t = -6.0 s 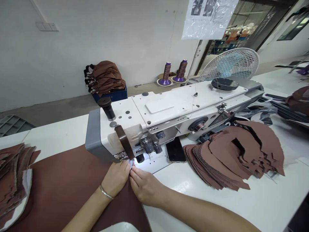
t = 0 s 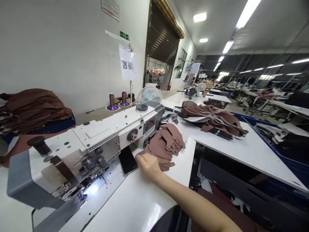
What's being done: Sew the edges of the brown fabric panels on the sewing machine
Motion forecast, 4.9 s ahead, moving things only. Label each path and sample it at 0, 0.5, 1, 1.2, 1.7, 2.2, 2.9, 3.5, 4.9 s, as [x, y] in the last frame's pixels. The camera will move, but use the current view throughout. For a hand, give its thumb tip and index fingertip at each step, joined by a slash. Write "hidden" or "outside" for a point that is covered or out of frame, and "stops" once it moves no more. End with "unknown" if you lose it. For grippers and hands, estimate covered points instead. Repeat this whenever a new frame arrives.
curved brown strip with grey backing: hidden [161, 146] [101, 212] outside [56, 229] [62, 218] [63, 217] [65, 215] [66, 216]
right hand: [139, 160]/[138, 160] [161, 150]/[159, 151] [119, 217]/[114, 209] outside outside [85, 229]/[82, 228] [86, 228]/[83, 226] [89, 226]/[87, 229] [88, 220]/[82, 219]

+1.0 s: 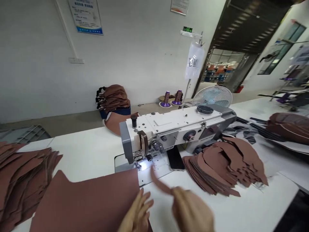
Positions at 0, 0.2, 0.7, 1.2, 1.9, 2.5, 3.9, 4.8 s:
large brown fabric panel: [89, 205] [85, 206] [87, 202] [99, 199] [100, 198] [101, 199] [97, 190] [95, 179]
curved brown strip with grey backing: [162, 185] [132, 202] [126, 175] [128, 171] [129, 170] [130, 170] [130, 171] [136, 171]
left hand: [148, 207]/[147, 195] [128, 184]/[133, 188] [128, 181]/[134, 176] [132, 177]/[138, 172] [131, 178]/[138, 172] [132, 176]/[138, 170] [134, 173]/[137, 173] [136, 173]/[138, 175]
right hand: [177, 200]/[173, 190] [138, 216]/[137, 215] [134, 201]/[132, 194] [141, 188]/[139, 186] [141, 188]/[139, 185] [144, 188]/[142, 189] [143, 184]/[139, 180] [141, 187]/[137, 180]

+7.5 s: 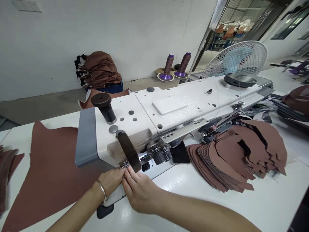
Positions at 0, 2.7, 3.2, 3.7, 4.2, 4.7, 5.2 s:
large brown fabric panel: [53, 171] [86, 195] outside outside outside outside [68, 225]
curved brown strip with grey backing: [121, 169] [32, 167] outside outside outside outside outside
curved brown strip with grey backing: hidden hidden hidden hidden [104, 189] [118, 181] [122, 175]
left hand: [119, 172]/[124, 171] [56, 210]/[55, 192] outside unknown

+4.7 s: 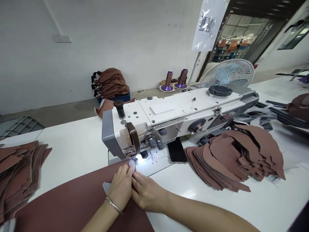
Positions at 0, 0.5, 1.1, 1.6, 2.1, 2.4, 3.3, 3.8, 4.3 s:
large brown fabric panel: [82, 205] [85, 198] [85, 197] [84, 199] [87, 191] [88, 187] [85, 180] [86, 177] [87, 176]
curved brown strip with grey backing: [10, 226] [20, 215] [21, 216] hidden hidden hidden [42, 186] [46, 180] [50, 169]
curved brown strip with grey backing: [124, 173] [127, 168] [127, 167] [126, 169] [128, 167] [130, 165] [132, 166] stops
left hand: [131, 176]/[134, 167] [132, 172]/[135, 164] [132, 170]/[135, 163] [131, 178]/[135, 171] [130, 173]/[134, 167] [131, 171]/[135, 164] [124, 166]/[132, 164] [127, 165]/[133, 164] [129, 165]/[133, 165]
right hand: [132, 192]/[129, 185] [135, 188]/[130, 182] [134, 187]/[129, 179] [136, 190]/[134, 185] [136, 186]/[135, 181] [136, 184]/[135, 180] [137, 182]/[136, 179] [138, 180]/[135, 176] [137, 181]/[133, 174]

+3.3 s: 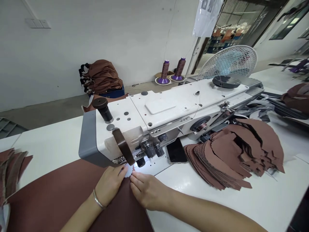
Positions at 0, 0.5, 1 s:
curved brown strip with grey backing: [5, 217] [11, 209] [18, 193]

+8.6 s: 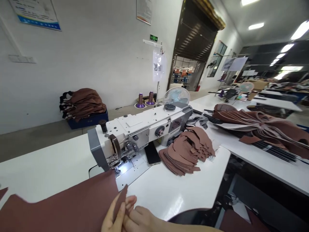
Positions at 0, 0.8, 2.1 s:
large brown fabric panel: [65, 209] [56, 218] [69, 226]
curved brown strip with grey backing: [121, 201] [99, 181] [103, 187]
left hand: [121, 203]/[124, 190] [104, 188]/[112, 178] [114, 183]/[117, 176]
right hand: [122, 231]/[126, 229] [114, 201]/[113, 198] [124, 196]/[120, 195]

